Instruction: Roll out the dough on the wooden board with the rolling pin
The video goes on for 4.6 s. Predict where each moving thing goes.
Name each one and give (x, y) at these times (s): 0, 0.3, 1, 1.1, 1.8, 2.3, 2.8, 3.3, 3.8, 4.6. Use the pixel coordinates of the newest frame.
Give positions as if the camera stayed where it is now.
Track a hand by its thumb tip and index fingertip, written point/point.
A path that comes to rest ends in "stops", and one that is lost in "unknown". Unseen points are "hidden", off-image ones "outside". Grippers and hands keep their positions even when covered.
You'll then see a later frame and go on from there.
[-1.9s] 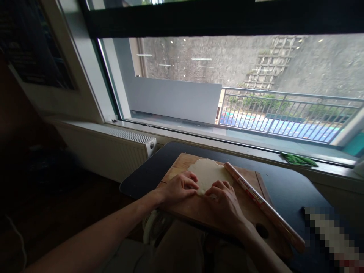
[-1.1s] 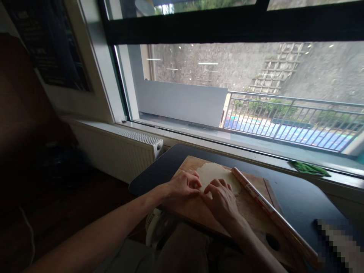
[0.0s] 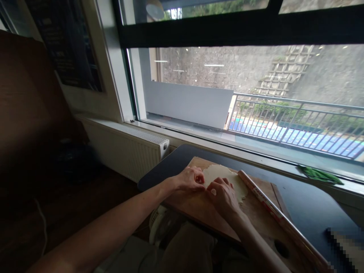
flat round of pale dough: (225, 177) (222, 182) (222, 191) (222, 191) (222, 188) (222, 188) (223, 187) (222, 189) (221, 189) (225, 190)
wooden rolling pin with label: (275, 215) (275, 215) (275, 215) (275, 215) hidden hidden hidden hidden hidden (284, 203)
left hand: (205, 189)/(204, 184) (201, 183)/(198, 184) (207, 182)/(203, 179) (208, 181)/(204, 179) (211, 175)/(206, 171) (216, 170)/(212, 166) (219, 168)/(218, 167) (223, 169)/(225, 168) (225, 167)/(223, 167) (239, 172)/(240, 174)
right hand: (207, 190)/(208, 192) (207, 182)/(204, 183) (205, 174)/(202, 170) (205, 173)/(202, 171) (214, 168)/(210, 165) (220, 166)/(220, 163) (225, 167)/(222, 167) (231, 172)/(228, 173) (231, 169)/(231, 166) (259, 184)/(254, 175)

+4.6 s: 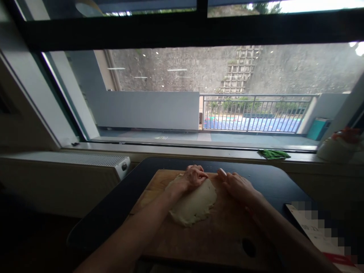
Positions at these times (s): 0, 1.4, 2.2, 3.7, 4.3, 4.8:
flat round of pale dough: (194, 201) (190, 203) (190, 203) (183, 196) (189, 201) (189, 201)
wooden rolling pin with label: (246, 199) hidden hidden (250, 207) (219, 180) (189, 183)
right hand: (225, 183)/(220, 175) (209, 183)/(208, 184) (213, 190)/(214, 191) (233, 196)/(228, 191) (217, 187)/(211, 184) (198, 169)/(198, 165)

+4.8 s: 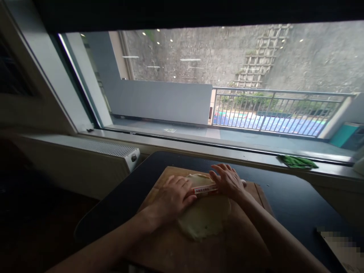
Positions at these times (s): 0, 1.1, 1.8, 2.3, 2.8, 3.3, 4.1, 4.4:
wooden rolling pin with label: (206, 190) (195, 178) (191, 174) (212, 186) (253, 210) (242, 211) (248, 206) (234, 216)
left hand: (196, 196)/(195, 185) (185, 181)/(185, 179) (180, 173)/(180, 178) (199, 176)/(195, 181) (236, 169)/(232, 169) (221, 174)/(219, 169) (231, 163)/(228, 161) (212, 176)/(213, 174)
right hand: (213, 171)/(212, 166) (197, 168)/(195, 169) (191, 162)/(192, 159) (222, 196)/(220, 194) (288, 243)/(276, 236) (276, 243)/(264, 229) (287, 243)/(272, 224) outside/(258, 238)

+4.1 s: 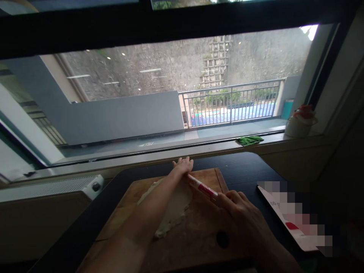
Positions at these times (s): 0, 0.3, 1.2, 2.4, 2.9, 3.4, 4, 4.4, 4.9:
flat round of pale dough: (172, 208) (172, 208) (172, 208) (153, 211) (147, 212) stops
wooden rolling pin with label: (207, 192) (193, 205) (200, 214) (205, 206) (216, 201) (213, 211) (210, 225) (215, 223) (224, 214)
left hand: (193, 160)/(192, 159) (174, 177)/(178, 174) (181, 189)/(182, 178) (155, 190)/(152, 189) (199, 171)/(197, 168) (192, 182)/(189, 175) (185, 194)/(183, 184) (191, 191)/(190, 180) (203, 177)/(200, 171)
right hand: (226, 208)/(216, 198) (219, 236)/(203, 214) (225, 241)/(214, 219) (240, 233)/(232, 217) (245, 229)/(237, 214) (244, 239)/(236, 220) (248, 260)/(234, 235) (255, 261)/(243, 234) (258, 245)/(247, 224)

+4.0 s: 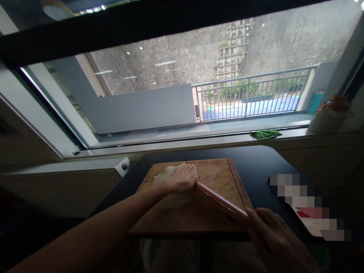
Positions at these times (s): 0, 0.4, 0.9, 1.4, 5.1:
wooden rolling pin with label: (221, 202) (225, 201) (234, 195) (227, 205) (222, 200)
left hand: (199, 176)/(197, 168) (204, 173)/(204, 165) (215, 163)/(213, 158) (205, 179)/(202, 169) (205, 160)/(205, 158)
right hand: (254, 231)/(243, 211) (261, 232)/(251, 211) (265, 220)/(256, 204) (254, 227)/(251, 208) (249, 216)/(239, 204)

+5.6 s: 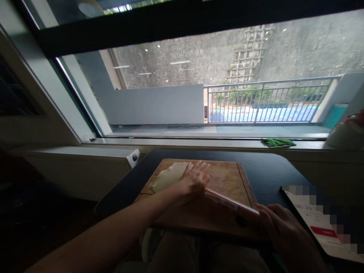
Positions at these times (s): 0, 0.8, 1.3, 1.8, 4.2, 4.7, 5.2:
flat round of pale dough: (172, 179) (172, 179) (172, 179) (172, 179) (182, 183) (179, 187) (179, 187)
wooden rolling pin with label: (230, 202) (233, 192) (231, 203) (232, 207) hidden (235, 195) (209, 187)
left hand: (211, 174)/(210, 166) (217, 157)/(212, 158) (212, 179)/(212, 171) (210, 185)/(211, 175) (177, 168)/(176, 169) (217, 167)/(217, 163) (205, 165)/(203, 158)
right hand: (265, 217)/(256, 209) (264, 202)/(258, 198) (266, 212)/(257, 205) (266, 222)/(257, 219) unknown

